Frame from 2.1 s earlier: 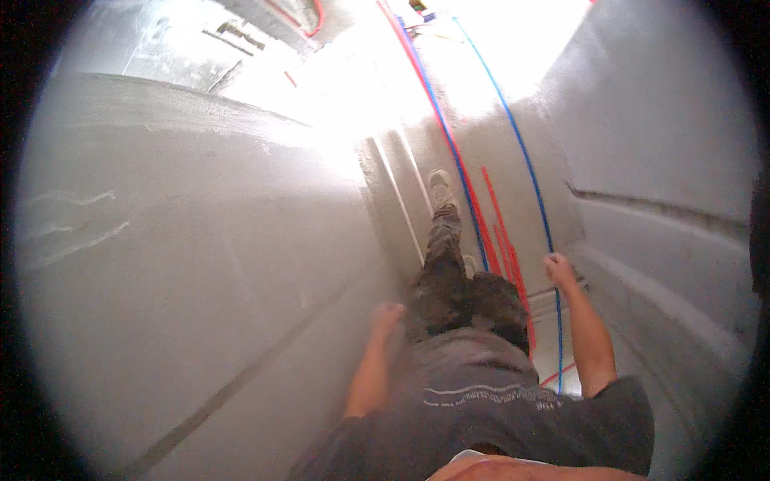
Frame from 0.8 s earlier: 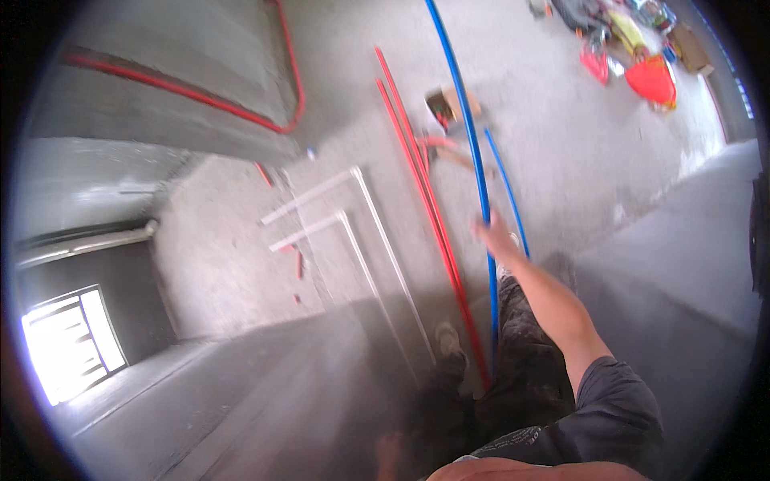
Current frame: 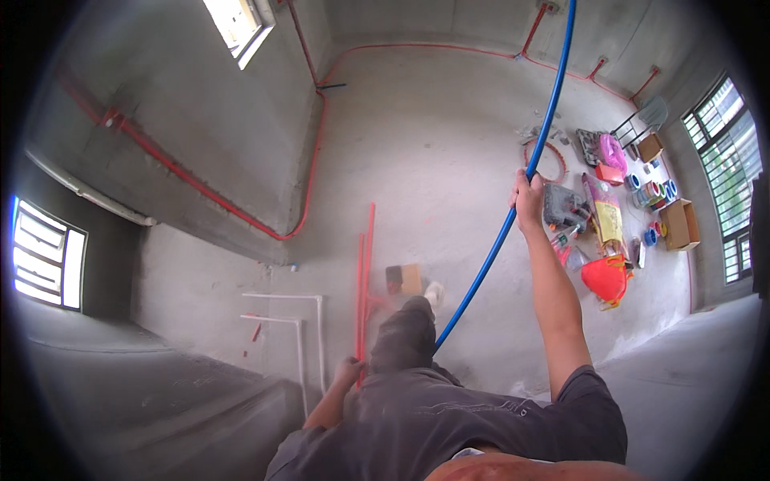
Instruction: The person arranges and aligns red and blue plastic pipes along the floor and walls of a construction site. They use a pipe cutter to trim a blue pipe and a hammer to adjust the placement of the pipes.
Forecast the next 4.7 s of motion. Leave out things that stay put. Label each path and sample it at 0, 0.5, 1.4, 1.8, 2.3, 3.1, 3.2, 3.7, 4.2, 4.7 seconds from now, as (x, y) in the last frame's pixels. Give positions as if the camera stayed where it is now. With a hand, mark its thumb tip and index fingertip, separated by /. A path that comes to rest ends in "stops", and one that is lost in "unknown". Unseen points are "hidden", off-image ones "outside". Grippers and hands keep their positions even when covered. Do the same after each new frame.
blue plastic pipe: (531, 171) (551, 104) (510, 130) (516, 137) (454, 319) stops
left hand: (363, 363)/(359, 366) (413, 264)/(413, 269) (530, 302)/(526, 310) (563, 300)/(561, 306) (571, 293)/(572, 297) (547, 335)/(549, 333) (549, 331)/(551, 328) (539, 303)/(541, 302) (519, 280)/(523, 279) (520, 295)/(524, 291)
right hand: (521, 170)/(522, 182) (541, 108)/(542, 112) (505, 156)/(507, 156) (508, 145)/(510, 145) (508, 128)/(513, 126) (503, 182)/(501, 180) (495, 186)/(492, 185) (425, 195)/(425, 195) (405, 203)/(406, 203) (403, 215)/(403, 212)

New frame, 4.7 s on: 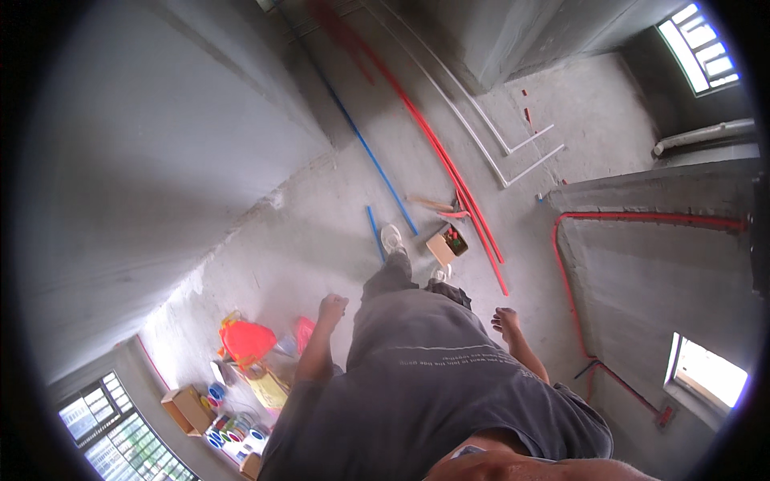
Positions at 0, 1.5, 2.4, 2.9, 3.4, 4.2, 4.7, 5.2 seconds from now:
long red plastic pipe: (431, 132) (431, 132) (431, 132) (431, 132) (431, 132) (431, 132) (464, 189) (485, 192)
left hand: (346, 299)/(344, 303) (338, 223)/(338, 230) (287, 255)/(286, 259) (335, 247)/(333, 250) (405, 323)/(397, 324) (413, 278)/(407, 275) (429, 281)/(423, 278) (434, 276)/(427, 272)
right hand: (496, 308)/(495, 310) (482, 158)/(482, 162) (465, 280)/(465, 286) (495, 292)/(493, 294) (532, 336)/(530, 338) (487, 264)/(487, 255) (491, 254)/(494, 248) (513, 245)/(512, 248)

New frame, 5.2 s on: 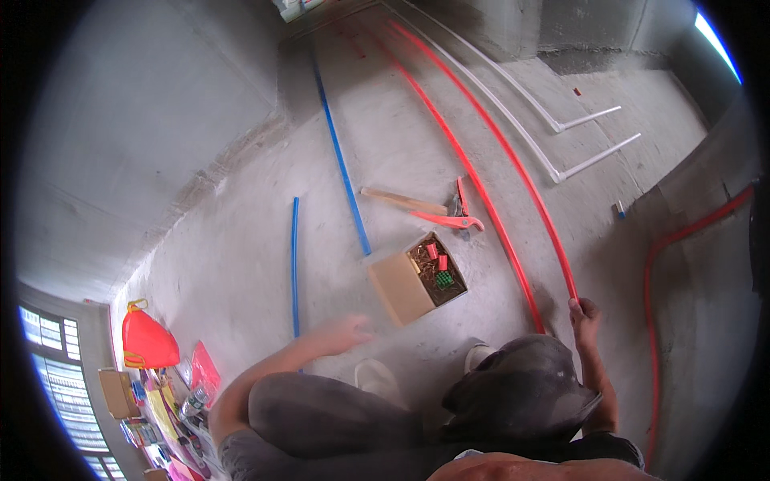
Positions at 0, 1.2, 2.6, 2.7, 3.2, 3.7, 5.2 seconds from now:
blue plastic pipe: (334, 138) (334, 138) (352, 144) (355, 142) (340, 141) (345, 149) (345, 143)
small cardboard box of fittings: (416, 279) (348, 319) (305, 325) stops
left hand: (372, 340)/(367, 330) (339, 336)/(341, 323) (298, 359)/(290, 359) stops
right hand: (573, 300)/(570, 308) (414, 319)/(411, 305) (384, 217)/(394, 215) (387, 217)/(396, 214) (376, 224)/(385, 218) (384, 240)/(394, 219) (383, 233)/(392, 212)

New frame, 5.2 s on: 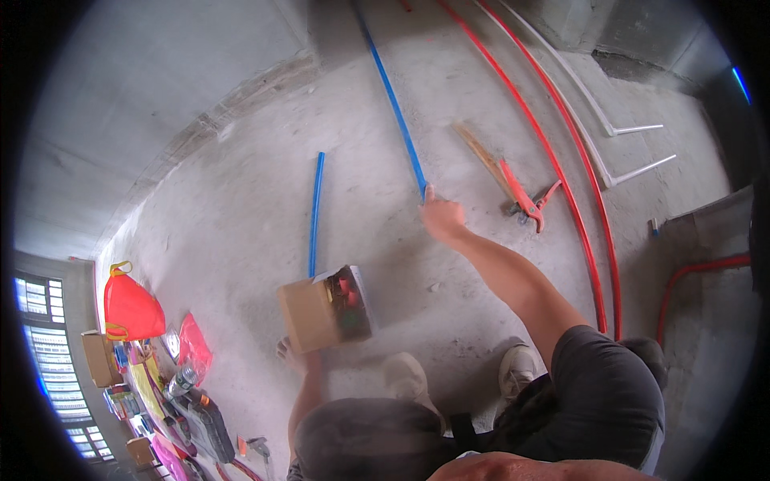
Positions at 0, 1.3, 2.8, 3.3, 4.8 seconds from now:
blue plastic pipe: (392, 99) (394, 100) (401, 117) (401, 117) (399, 100)
red pipe cutter: (528, 202) (528, 202) (523, 188) (497, 189) (371, 236)
right hand: (422, 208)/(433, 185) (435, 217)/(437, 194) (512, 199)/(520, 187) (485, 206)/(487, 188) (425, 195)/(435, 199)

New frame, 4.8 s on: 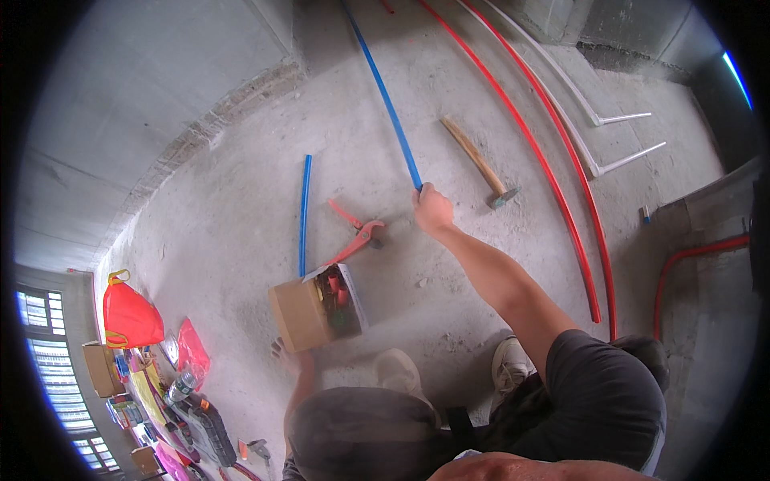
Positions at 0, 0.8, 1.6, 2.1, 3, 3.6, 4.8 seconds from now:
blue plastic pipe: (386, 100) (384, 106) (388, 108) (388, 109) (390, 110) (386, 108) (394, 127)
right hand: (415, 192)/(425, 196) (409, 202)/(421, 203) (418, 214)/(431, 192) (413, 220)/(433, 191) (418, 223)/(434, 198) (428, 214)/(439, 199) (431, 213)/(439, 203)

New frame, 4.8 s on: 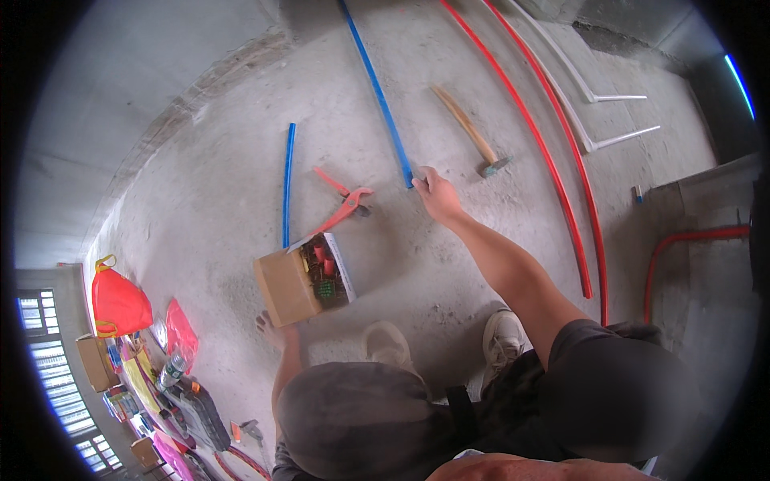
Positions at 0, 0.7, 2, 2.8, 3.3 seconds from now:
blue plastic pipe: (378, 90) (402, 35) stops
long red plastic pipe: (535, 132) (535, 132) (535, 132) (600, 104) (583, 106)
wooden-handled hammer: (470, 130) (463, 121) (312, 154) stops
left hand: (283, 313)/(274, 314) (281, 313)/(273, 313) (282, 310)/(272, 309) (257, 308)/(253, 309) (258, 311)/(257, 312)
right hand: (416, 181)/(424, 171) (485, 159)/(487, 145) (552, 211)/(556, 191) (568, 263)/(565, 262) (570, 293)/(573, 287)

